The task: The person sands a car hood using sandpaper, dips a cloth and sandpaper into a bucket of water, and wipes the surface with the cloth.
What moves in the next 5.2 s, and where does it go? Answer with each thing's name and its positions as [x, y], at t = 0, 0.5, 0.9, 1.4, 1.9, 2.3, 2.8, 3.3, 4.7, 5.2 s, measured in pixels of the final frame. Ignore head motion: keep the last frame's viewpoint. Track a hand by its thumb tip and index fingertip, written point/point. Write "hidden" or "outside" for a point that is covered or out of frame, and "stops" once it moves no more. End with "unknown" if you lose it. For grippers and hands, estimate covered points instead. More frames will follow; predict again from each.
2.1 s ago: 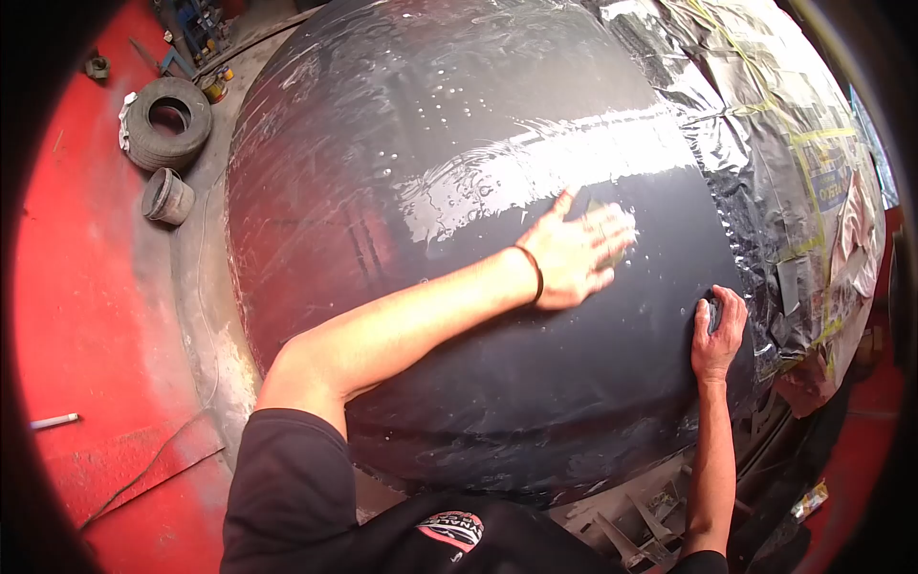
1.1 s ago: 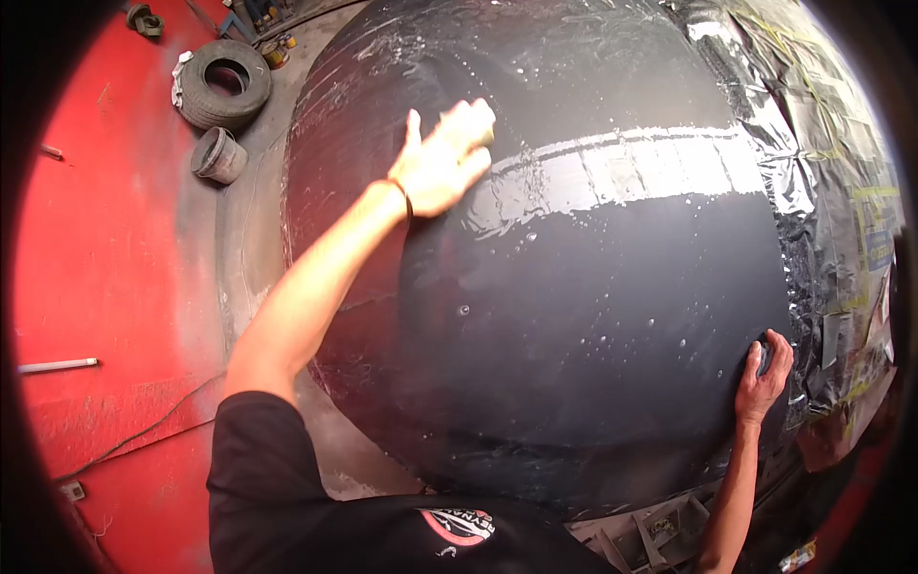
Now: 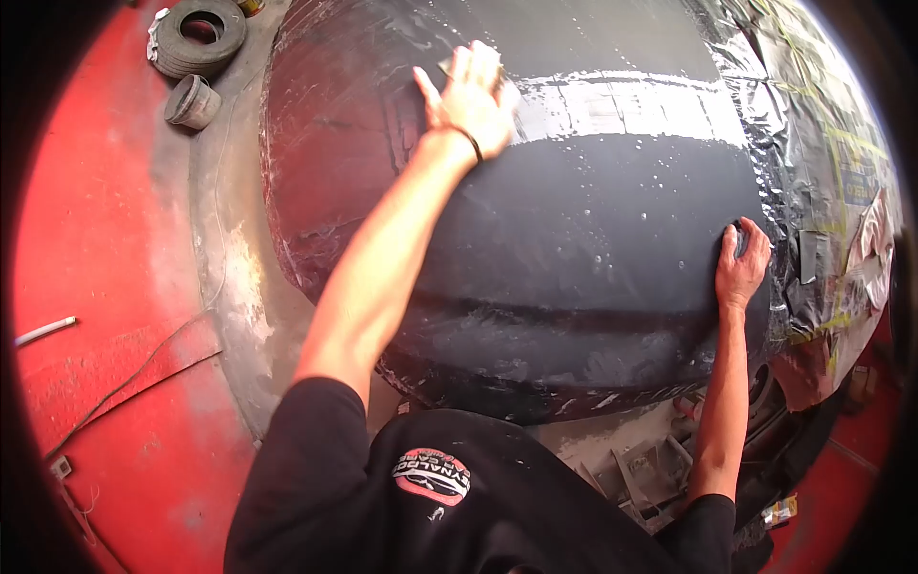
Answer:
sandpaper-wrapped yellow sanding block: [488, 70] [531, 163] [510, 117] [494, 95] [573, 195] [557, 223] [621, 291] [631, 313] [605, 179] [610, 43]
crumpled blue cloth: [740, 240] [739, 241] [739, 241] [739, 240] [739, 240] [738, 241] [735, 235] [735, 234] [670, 134] [721, 210]
left hand: [510, 87]/[491, 48] [557, 194]/[535, 142] [534, 136]/[510, 95] [521, 104]/[488, 68] [598, 219]/[577, 168] [575, 241]/[556, 196] [637, 317]/[629, 272] [638, 343]/[636, 301] [615, 203]/[616, 151] [618, 67]/[617, 38]
right hand: [733, 229]/[744, 221] [732, 230]/[744, 221] [731, 231]/[742, 221] [732, 228]/[742, 220] [733, 228]/[744, 220] [732, 230]/[742, 220] [726, 227]/[740, 217] [727, 226]/[740, 214] [658, 122]/[663, 120] [712, 201]/[727, 190]

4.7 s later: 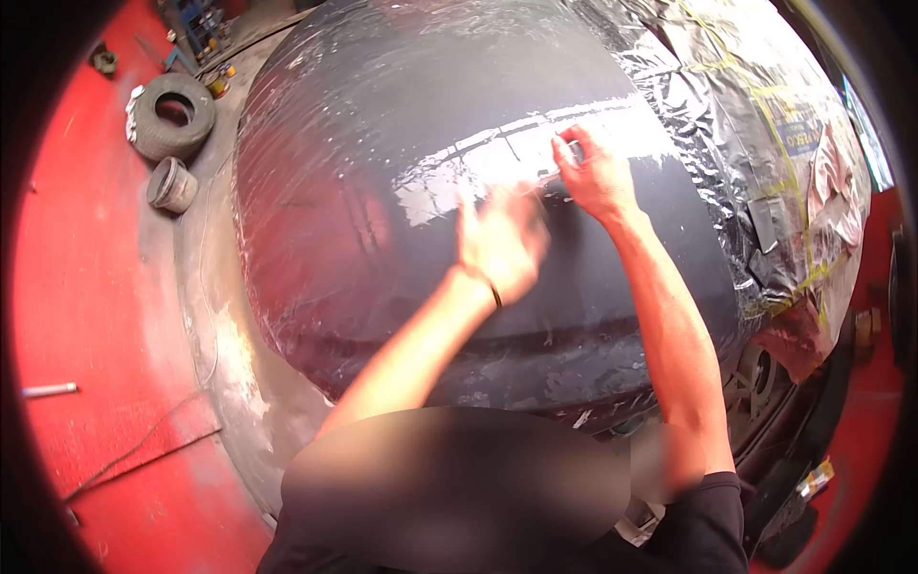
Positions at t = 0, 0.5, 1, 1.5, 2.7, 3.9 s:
sandpaper-wrapped yellow sanding block: [525, 210] [515, 83] [467, 56] [346, 76] [377, 272] [325, 201]
crumpled blue cloth: [575, 151] [648, 207] [650, 207] [648, 205] [440, 215] [426, 259]
left hand: [538, 229]/[530, 182] [526, 104]/[523, 77] [486, 75]/[479, 54] [363, 87]/[355, 70] [389, 298]/[380, 252] [334, 217]/[334, 179]
right hand: [560, 144]/[568, 140] [638, 201]/[650, 186] [641, 199]/[651, 185] [641, 198]/[649, 184] [429, 215]/[434, 197] [418, 257]/[427, 243]

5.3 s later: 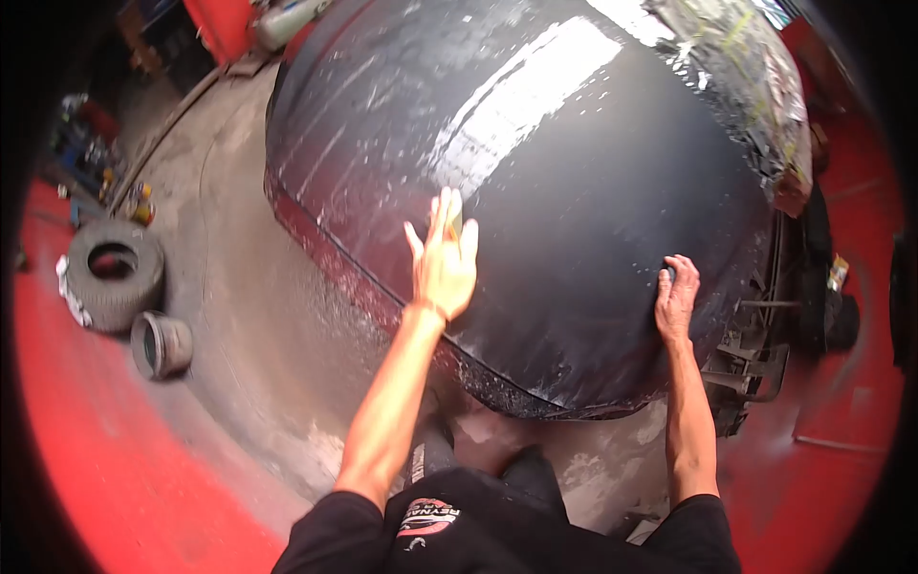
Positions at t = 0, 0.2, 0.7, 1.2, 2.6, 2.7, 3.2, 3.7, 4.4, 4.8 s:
sandpaper-wrapped yellow sanding block: [452, 222] [483, 304] [492, 477] hidden hidden hidden hidden hidden [382, 141] [489, 138]
crumpled blue cloth: [670, 274] [645, 287] [450, 479] [361, 457] [319, 371] [319, 378] [322, 380] [321, 381] [343, 118] [481, 61]
left hand: [472, 227]/[451, 193] [495, 310]/[496, 277] [486, 483]/[479, 493] [333, 439]/[375, 430] [148, 151]/[156, 160] [157, 153]/[165, 164] [137, 184]/[143, 200] [107, 207]/[113, 226] [335, 75]/[374, 106] [490, 80]/[496, 79]
right hand: [666, 273]/[671, 258] [642, 276]/[649, 266] [517, 476]/[516, 446] [389, 477]/[397, 453] [341, 388]/[349, 365] [338, 395]/[349, 375] [344, 396]/[352, 380] [348, 390]/[357, 368] [380, 134]/[408, 139] [465, 128]/[496, 123]

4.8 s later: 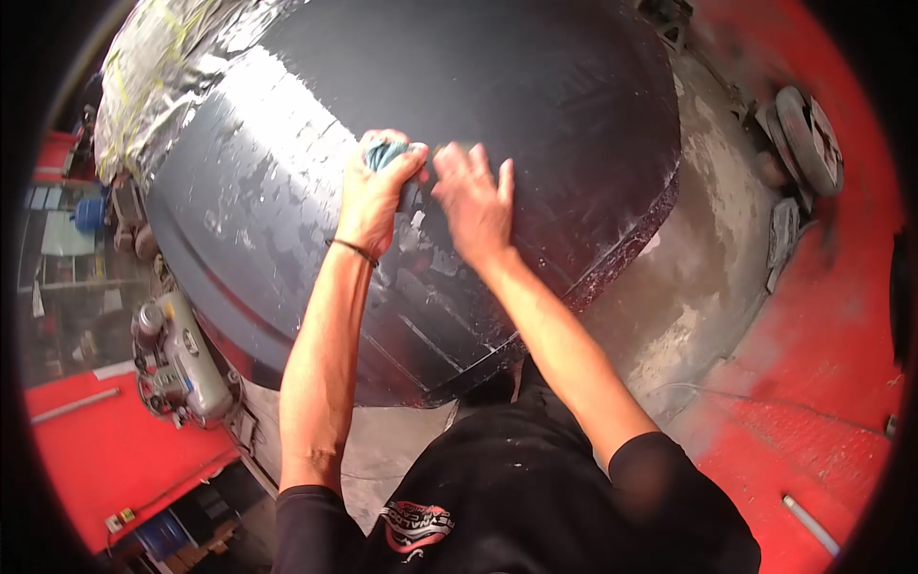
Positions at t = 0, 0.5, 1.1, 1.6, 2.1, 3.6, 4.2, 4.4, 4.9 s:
sandpaper-wrapped yellow sanding block: [456, 166] [473, 146] [512, 43] [561, 65] [605, 86] [673, 147] [623, 214] [570, 263] [558, 202]
crumpled blue cloth: [387, 156] [524, 55] [329, 126] [331, 126] [328, 127] [323, 126] [325, 121] [327, 125] [293, 157]
left hand: [421, 150]/[415, 143] [536, 61]/[516, 71] [345, 125]/[321, 101] [347, 124]/[322, 103] [344, 126]/[321, 105] [339, 127]/[314, 109] [345, 122]/[316, 104] [345, 128]/[324, 105] [306, 156]/[287, 133]
right hand: [437, 190]/[439, 157] [454, 170]/[456, 135] [501, 60]/[509, 38] [544, 81]/[561, 59] [588, 97]/[604, 82] [659, 150]/[670, 141] [598, 230]/[620, 211] [542, 279]/[570, 258] [536, 218]/[563, 195]

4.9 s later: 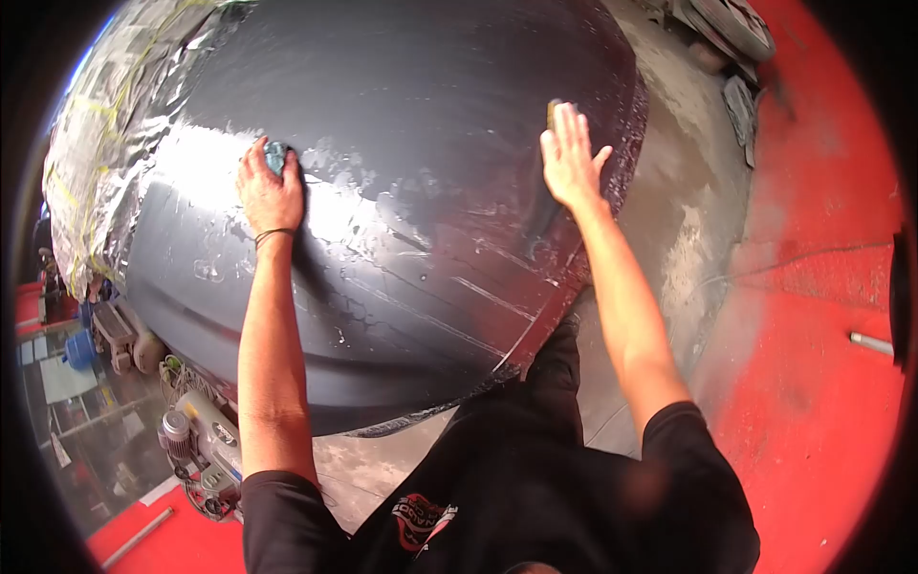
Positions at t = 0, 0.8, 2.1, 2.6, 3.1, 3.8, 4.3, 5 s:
sandpaper-wrapped yellow sanding block: [559, 115] [425, 50] [440, 29] [454, 21] [469, 42] [534, 47] [585, 37] [593, 109]
crumpled blue cloth: [275, 158] [275, 158] hidden [269, 158] [268, 159] [253, 187] [272, 157] [268, 160]
right hand: [546, 136]/[560, 109] [426, 69]/[425, 45] [440, 51]/[440, 27] [448, 41]/[453, 20] [462, 67]/[467, 39] [534, 71]/[530, 48] [577, 51]/[584, 34] [584, 130]/[589, 106]

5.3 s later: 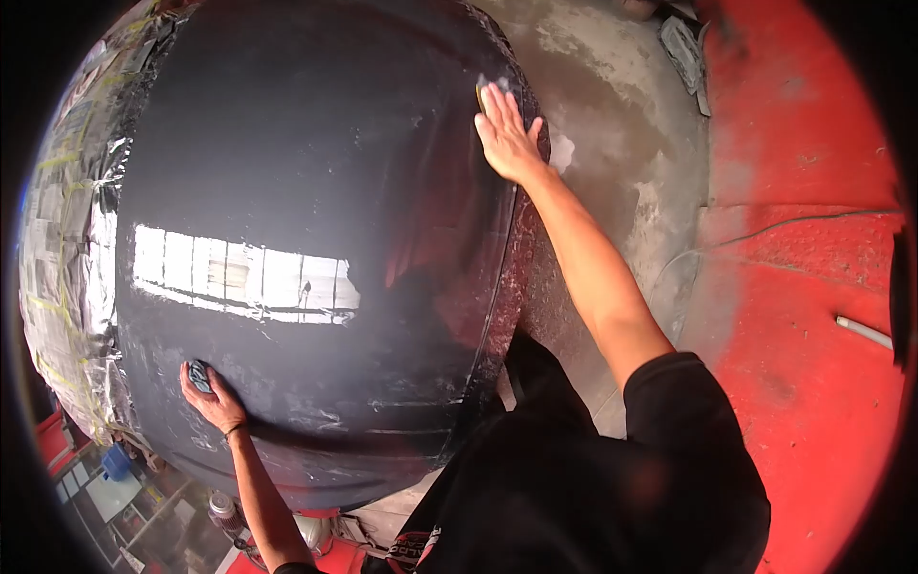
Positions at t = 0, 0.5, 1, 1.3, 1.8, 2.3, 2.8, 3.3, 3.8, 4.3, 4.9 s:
sandpaper-wrapped yellow sanding block: [489, 96] [501, 89] [480, 211] [335, 373] [144, 415] [119, 363] [119, 377] [100, 351] [116, 361] [112, 349] [118, 372]
crumpled blue cloth: [199, 377] [197, 376] [207, 378] [234, 428] [175, 451] [164, 436] stops
left hand: [207, 370]/[183, 363] [207, 372]/[183, 367] [212, 376]/[189, 369] [241, 431]/[220, 423] [179, 450]/[164, 447] [174, 440]/[151, 428] stops
right hand: [478, 118]/[487, 91] [486, 110]/[497, 85] [472, 230]/[474, 193] [326, 387]/[325, 338] [150, 423]/[137, 408] [129, 370]/[121, 366] [125, 383]/[121, 380] [104, 357]/[100, 351] [125, 367]/[119, 367] [119, 355]/[115, 351] [125, 378]/[121, 376]

